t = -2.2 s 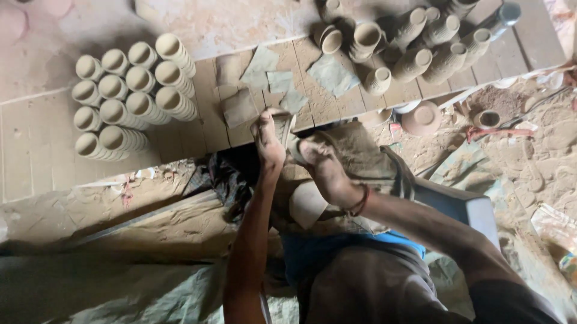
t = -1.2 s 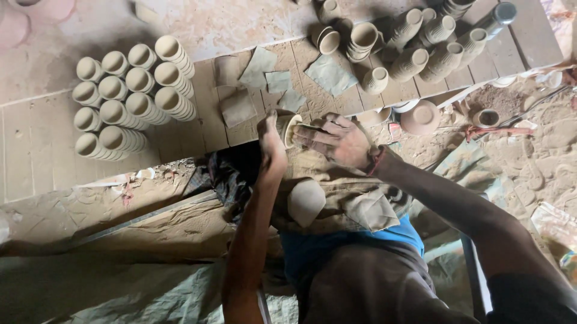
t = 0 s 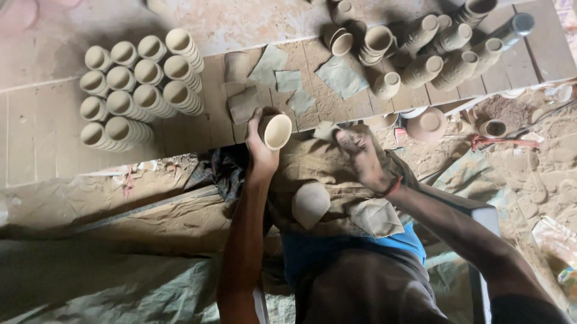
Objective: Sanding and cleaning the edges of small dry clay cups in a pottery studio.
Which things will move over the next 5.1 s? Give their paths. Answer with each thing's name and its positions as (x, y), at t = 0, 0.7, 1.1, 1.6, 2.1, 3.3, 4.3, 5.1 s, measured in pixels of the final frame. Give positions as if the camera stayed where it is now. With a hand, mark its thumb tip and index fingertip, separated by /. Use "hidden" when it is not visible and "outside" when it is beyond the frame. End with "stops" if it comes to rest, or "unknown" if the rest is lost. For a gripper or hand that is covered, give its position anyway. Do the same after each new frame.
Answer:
small clay cup: (276, 131) (288, 134) (289, 134) (291, 130) (298, 132) (296, 136) (289, 132) (287, 132)
grey-green sandpaper piece: (325, 131) (307, 133) (294, 158) (303, 150) hidden hidden (302, 127) (319, 130)
left hand: (257, 109)/(276, 110) (274, 116)/(293, 118) (271, 115)/(290, 117) (272, 117)/(292, 116) (277, 111)/(296, 114) (279, 114)/(297, 118) (273, 114)/(290, 115) (269, 116)/(287, 115)
right hand: (341, 134)/(333, 141) (304, 149)/(290, 144) (304, 152)/(295, 152) (301, 163)/(293, 159) (307, 168)/(300, 153) (329, 145)/(313, 139) (304, 152)/(294, 138) (319, 129)/(322, 118)

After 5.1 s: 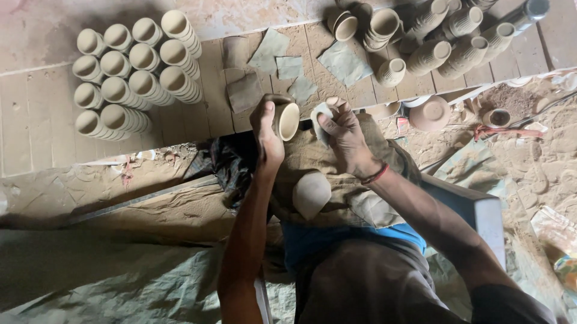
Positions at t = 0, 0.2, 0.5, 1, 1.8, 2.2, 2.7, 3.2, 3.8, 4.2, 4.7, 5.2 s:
small clay cup: (287, 121) (286, 117) (292, 122) (304, 129) (305, 123) (297, 126) (306, 126) (298, 125) (303, 127) (297, 129) (295, 118) (292, 119)
grey-green sandpaper piece: (320, 120) (312, 124) (304, 125) (308, 121) (314, 114) (311, 122) (312, 118) (312, 115) (311, 146) (311, 131) (310, 110) (321, 117)
left hand: (268, 105)/(287, 104) (265, 103)/(286, 102) (278, 106)/(296, 106) (291, 111)/(304, 111) (289, 103)/(305, 108) (281, 105)/(296, 111) (289, 106)/(304, 109) (282, 102)/(297, 106) (288, 105)/(301, 108) (283, 104)/(295, 109) (280, 99)/(295, 103) (289, 104)/(288, 104)
right hand: (321, 118)/(323, 106) (311, 122)/(308, 110) (295, 129)/(296, 111) (315, 118)/(311, 98) (307, 113)/(314, 103) (302, 128)/(300, 115) (315, 115)/(314, 101) (305, 118)/(313, 108) (299, 134)/(299, 117) (313, 108)/(316, 97) (304, 122)/(307, 103) (313, 121)/(312, 116)

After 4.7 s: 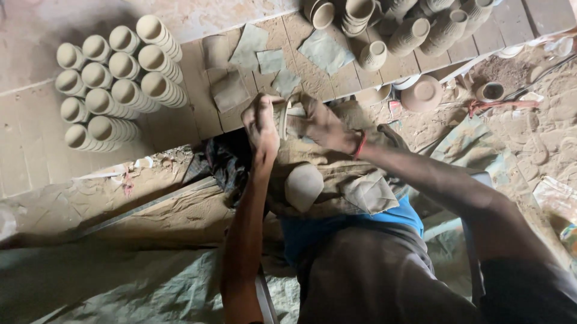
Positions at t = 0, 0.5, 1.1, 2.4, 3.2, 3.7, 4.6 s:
small clay cup: (280, 119) (276, 120) (277, 120) (282, 122) (287, 127) (284, 130) (272, 121)
grey-green sandpaper piece: (295, 110) (307, 115) (310, 99) (295, 106) (299, 114) (281, 108) (309, 108)
left hand: (262, 102)/(279, 105) (271, 106)/(272, 106) (261, 109)/(277, 107) (263, 106)/(279, 106) (273, 112)/(281, 106) (265, 107)/(278, 114) (251, 103)/(270, 103)
right hand: (290, 122)/(290, 103) (300, 120)/(298, 115) (319, 90)/(310, 96) (292, 110)/(296, 87) (291, 121)/(292, 103) (294, 113)/(287, 104) (308, 101)/(306, 101)

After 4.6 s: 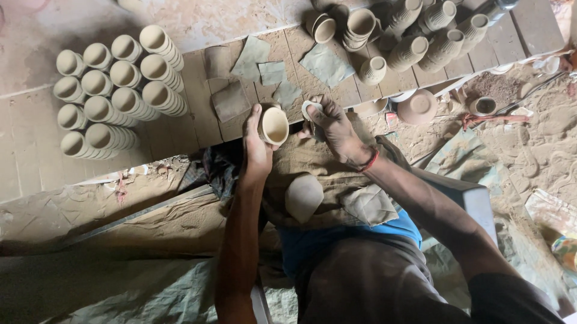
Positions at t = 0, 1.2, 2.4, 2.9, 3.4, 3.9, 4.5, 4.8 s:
small clay cup: (273, 126) (290, 132) (277, 133) (283, 135) (283, 130) (287, 131) (284, 138) (286, 133)
grey-green sandpaper piece: (311, 114) (301, 116) (293, 130) (294, 126) (300, 123) stops
left hand: (253, 108)/(271, 108) (275, 116)/(288, 118) (263, 116)/(279, 116) (265, 113)/(281, 116) (266, 112)/(283, 113) stops
right hand: (310, 107)/(308, 108) (302, 125)/(297, 108) (284, 134)/(281, 125) (299, 125)/(294, 110) (288, 130)/(292, 117) (294, 125)/(294, 108) (298, 127)/(288, 122) (291, 130)/(292, 115)

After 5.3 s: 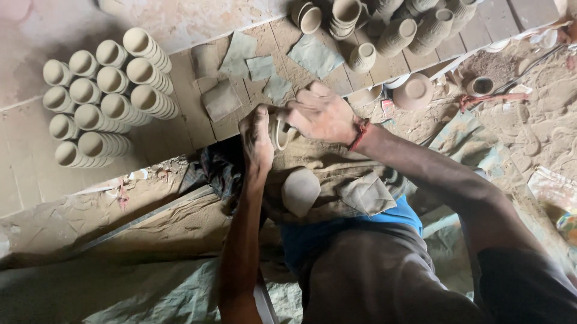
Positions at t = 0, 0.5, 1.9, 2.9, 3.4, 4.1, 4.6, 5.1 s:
small clay cup: (279, 131) (274, 127) (258, 124) (276, 140) (281, 148) (276, 133) (266, 129) (259, 125)
grey-green sandpaper piece: (292, 121) (292, 123) (316, 90) (294, 112) (306, 126) (309, 107) (341, 82) (342, 77)
left hand: (259, 108)/(278, 112) (258, 107)/(277, 111) (242, 109)/(254, 106) (281, 117)/(287, 121) (288, 124)/(296, 129) (263, 110)/(282, 112) (248, 105)/(276, 110) (243, 103)/(269, 106)
right hand: (291, 108)/(292, 109) (283, 128)/(281, 118) (314, 92)/(309, 89) (319, 115)/(306, 103) (322, 132)/(295, 115) (330, 116)/(322, 117) (349, 81)/(336, 85) (351, 81)/(341, 90)

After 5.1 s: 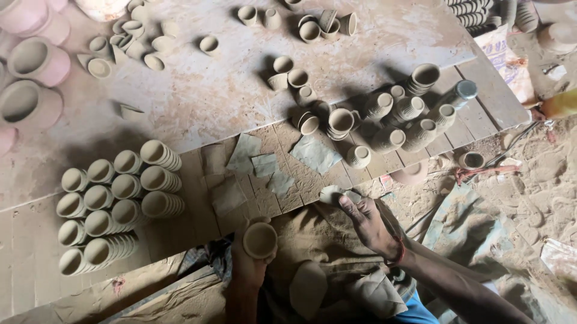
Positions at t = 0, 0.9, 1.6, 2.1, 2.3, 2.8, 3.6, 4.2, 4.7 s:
small clay cup: (260, 240) (255, 235) (270, 234) (270, 231) (271, 233) (271, 226) (271, 233) (274, 231) (279, 233)
grey-green sandpaper piece: (335, 194) (319, 214) (316, 211) (293, 255) (292, 252) (297, 223) (294, 222) (292, 222) hidden
left hand: (244, 220)/(269, 221) (237, 220)/(261, 217) (251, 218)/(274, 221) (252, 213)/(272, 218) (254, 215)/(273, 218) (250, 212)/(271, 210) (260, 215)/(275, 217) (258, 215)/(279, 217) (265, 213)/(282, 216)
right hand: (344, 200)/(335, 204) (348, 231)/(340, 223) (327, 220)/(319, 212) (292, 241)/(271, 245) (295, 244)/(275, 244) (303, 215)/(293, 211) (302, 217)/(282, 223) (300, 229)/(302, 235) (307, 216)/(285, 223)

